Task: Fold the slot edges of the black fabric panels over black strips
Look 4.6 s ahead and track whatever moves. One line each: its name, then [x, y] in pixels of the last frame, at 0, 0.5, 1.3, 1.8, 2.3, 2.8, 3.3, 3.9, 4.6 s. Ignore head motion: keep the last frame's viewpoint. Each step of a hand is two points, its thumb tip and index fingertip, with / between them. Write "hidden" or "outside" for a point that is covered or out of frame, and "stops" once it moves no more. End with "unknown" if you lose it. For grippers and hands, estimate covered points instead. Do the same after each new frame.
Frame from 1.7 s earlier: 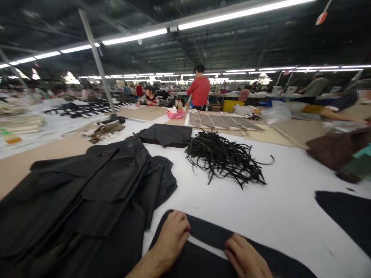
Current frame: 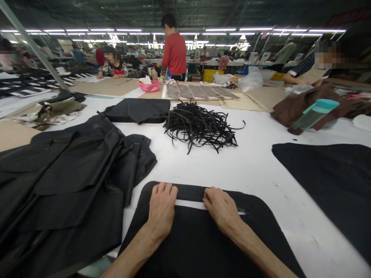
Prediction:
black slotted fabric panel: [197, 243] [200, 243] [200, 243] [202, 244] [205, 239] [204, 238] [206, 238] [205, 238] [209, 243]
left hand: [170, 196]/[174, 197] [178, 212]/[185, 198] [164, 203]/[172, 194] [190, 214]/[199, 205] [182, 214]/[197, 201] [185, 213]/[198, 202] [196, 211]/[209, 200] [193, 209]/[208, 199] [223, 221]/[233, 212]
right hand: [207, 196]/[207, 202] [209, 196]/[207, 201] [208, 198]/[206, 202] [211, 203]/[206, 201] [231, 202]/[231, 206] [233, 199]/[233, 203] [235, 200]/[232, 202] [239, 204]/[235, 206] [248, 208]/[243, 209]

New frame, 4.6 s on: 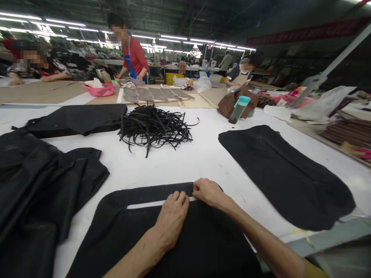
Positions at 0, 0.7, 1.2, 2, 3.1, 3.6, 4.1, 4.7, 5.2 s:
black slotted fabric panel: [167, 238] [168, 232] [167, 230] [168, 230] [168, 230] [168, 230] [160, 237] [157, 237] [159, 239]
left hand: [178, 211]/[187, 200] [176, 206]/[189, 195] [181, 212]/[189, 196] [188, 205]/[198, 194] [180, 206]/[192, 193] [180, 206]/[187, 194] [158, 229]/[161, 211] [147, 238]/[143, 216] [147, 237]/[145, 218]
right hand: [198, 192]/[196, 194] [206, 187]/[207, 188] [203, 193]/[202, 193] [206, 192]/[203, 192] [209, 186]/[207, 187] [199, 190]/[203, 191] [188, 192]/[190, 196] [132, 203]/[134, 204] [132, 202]/[135, 201]

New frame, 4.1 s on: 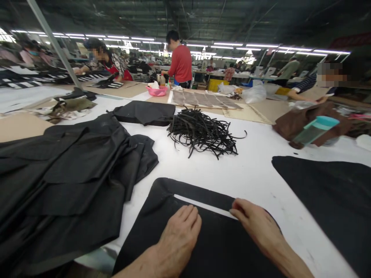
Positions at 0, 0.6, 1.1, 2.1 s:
left hand: [200, 233]/[204, 217] [186, 234]/[185, 212] [186, 234]/[186, 215] [186, 233]/[190, 206]
right hand: [234, 210]/[236, 216] [177, 195]/[178, 197] [176, 194]/[179, 195] [185, 234]/[189, 204]

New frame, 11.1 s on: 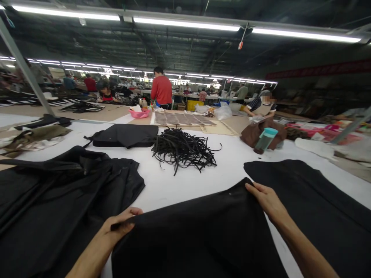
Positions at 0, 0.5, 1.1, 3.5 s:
black slotted fabric panel: [197, 239] [198, 247] [199, 256] [197, 258]

